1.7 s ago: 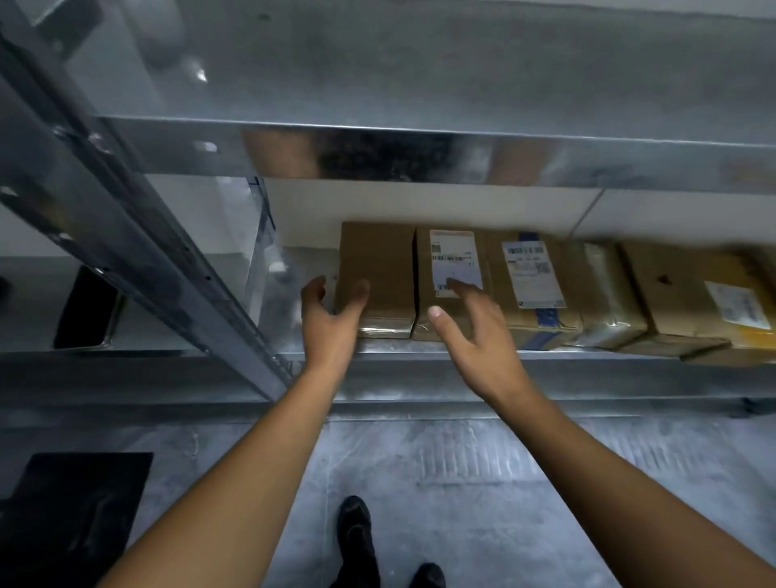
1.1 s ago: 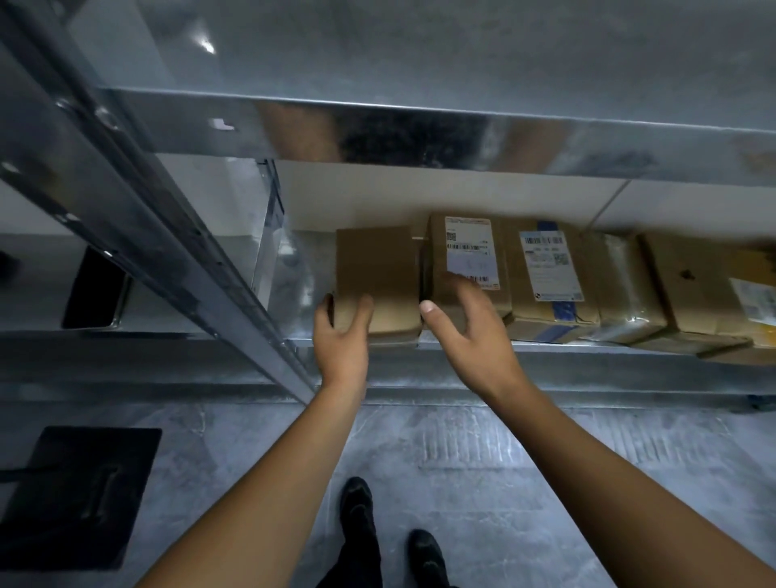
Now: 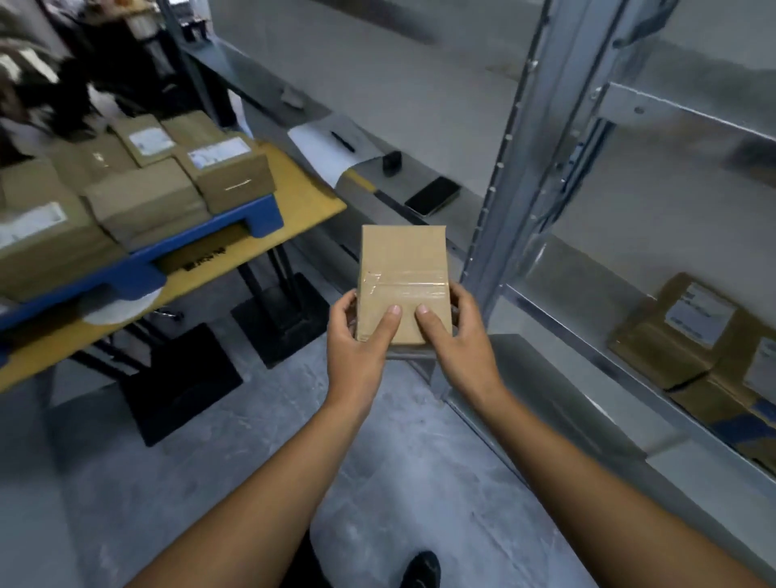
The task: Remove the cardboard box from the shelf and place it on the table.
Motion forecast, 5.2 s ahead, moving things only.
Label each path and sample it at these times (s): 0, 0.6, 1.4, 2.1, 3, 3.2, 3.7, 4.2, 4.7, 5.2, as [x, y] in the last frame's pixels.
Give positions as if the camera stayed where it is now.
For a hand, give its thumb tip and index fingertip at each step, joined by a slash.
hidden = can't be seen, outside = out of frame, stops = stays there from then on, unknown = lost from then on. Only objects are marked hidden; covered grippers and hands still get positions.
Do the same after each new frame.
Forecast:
plain brown cardboard box: [404, 285] outside outside outside outside stops
cardboard box with white and pale blue label: [683, 330] [683, 330] [683, 330] [683, 330] [683, 330] [683, 330] [683, 330] [683, 330] [683, 330] [652, 314]
left hand: [398, 307]/[361, 290] outside outside outside outside [34, 196]/[56, 175] [346, 355]/[368, 328] [593, 328]/[587, 315] [690, 313]/[650, 297] [661, 314]/[644, 304]
right hand: [419, 308]/[437, 280] outside/[16, 224] outside outside outside/[7, 147] [92, 217]/[147, 202] [400, 411]/[463, 410] [642, 369]/[675, 377] [711, 341]/[714, 359] [692, 325]/[694, 336]

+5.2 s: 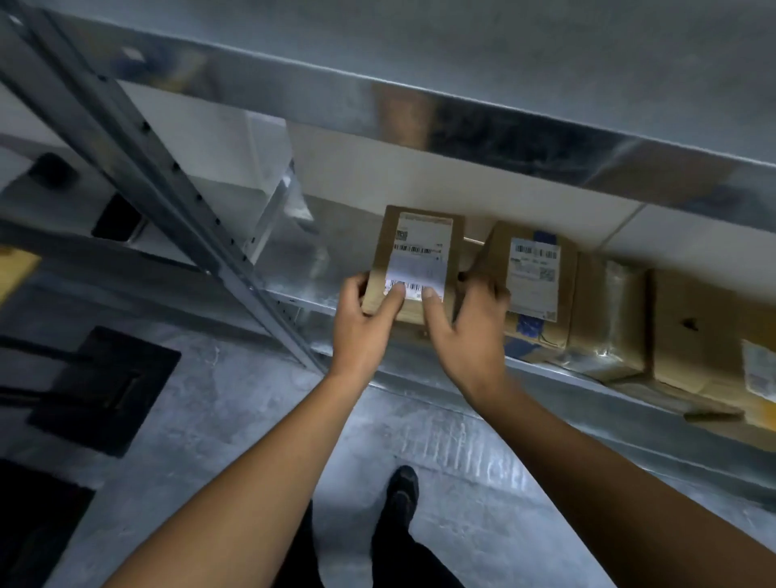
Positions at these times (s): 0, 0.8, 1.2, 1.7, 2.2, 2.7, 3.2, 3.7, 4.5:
cardboard box with white and pale blue label: [416, 261] outside outside outside outside outside stops
left hand: [401, 284]/[385, 275] outside outside unknown
right hand: [428, 289]/[446, 285] outside outside unknown

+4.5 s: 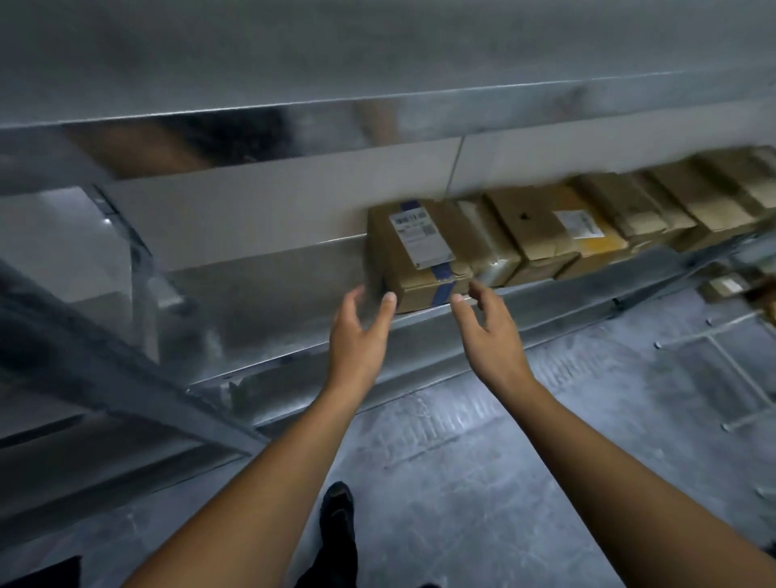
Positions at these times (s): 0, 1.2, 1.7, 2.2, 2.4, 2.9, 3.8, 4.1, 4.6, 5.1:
cardboard box with blue tape: [418, 252] [271, 428] hidden hidden hidden hidden hidden hidden hidden hidden
left hand: [390, 294]/[369, 285] [283, 501]/[248, 514] unknown
right hand: [455, 294]/[469, 277] [309, 451]/[331, 404] unknown

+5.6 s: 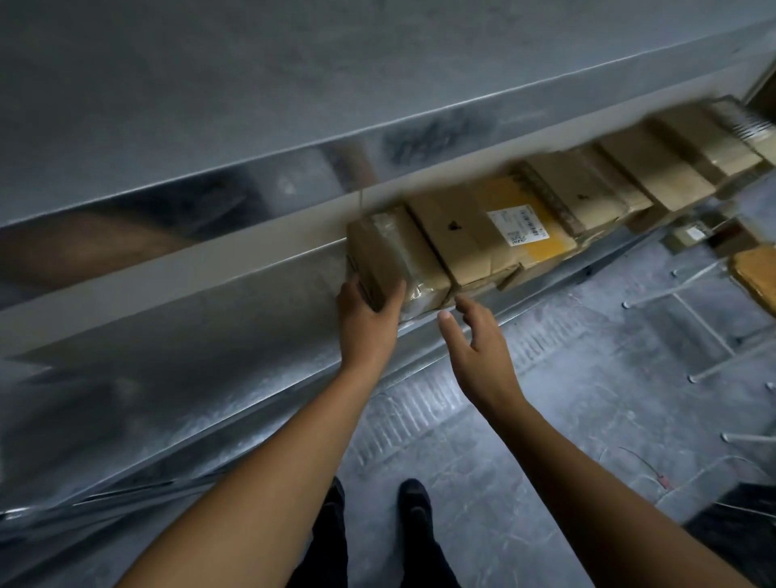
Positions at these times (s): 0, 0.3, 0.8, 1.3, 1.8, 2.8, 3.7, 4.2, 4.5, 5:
small cardboard box with clear tape: [398, 258] [394, 259] [387, 302] [152, 465] hidden hidden hidden hidden hidden hidden
left hand: [404, 280]/[369, 274] [408, 276]/[376, 267] [398, 334]/[374, 315] [139, 535]/[98, 532] unknown
right hand: [442, 312]/[455, 292] [449, 308]/[452, 292] [419, 307]/[417, 307] [177, 476]/[181, 437] unknown

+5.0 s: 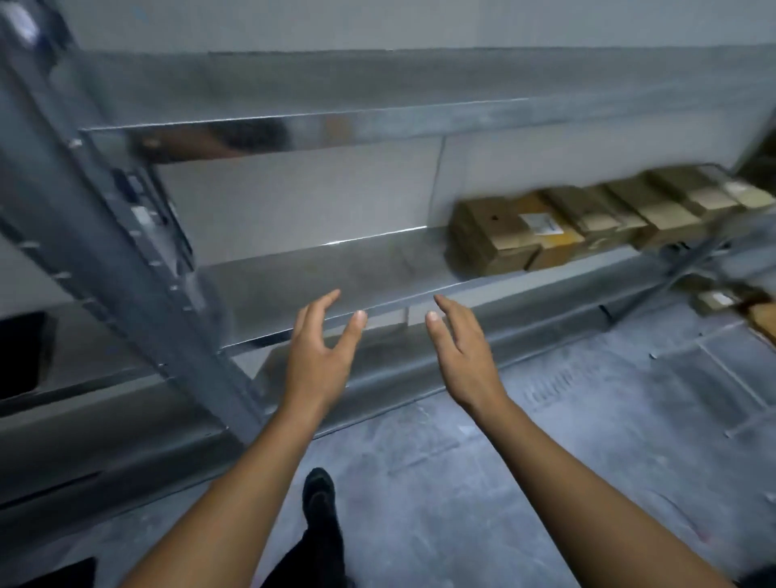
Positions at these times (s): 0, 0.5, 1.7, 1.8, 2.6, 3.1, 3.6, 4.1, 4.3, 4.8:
cardboard box with small black mark: [495, 234] [495, 234] [452, 237] [429, 246] outside hidden hidden hidden hidden hidden
left hand: [363, 312]/[345, 290] [496, 249]/[479, 239] [458, 257]/[437, 251] [436, 270]/[413, 266] outside unknown
right hand: [429, 312]/[434, 292] [533, 245]/[541, 243] [479, 253]/[485, 241] [455, 263]/[458, 239] outside unknown

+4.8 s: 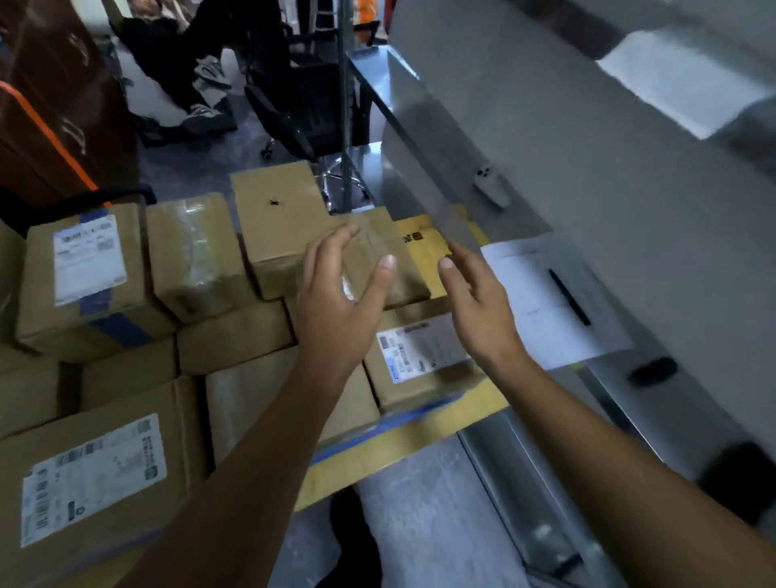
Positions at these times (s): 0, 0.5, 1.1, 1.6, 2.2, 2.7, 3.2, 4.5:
left hand: [384, 257]/[361, 227] outside unknown
right hand: [445, 260]/[449, 239] outside unknown

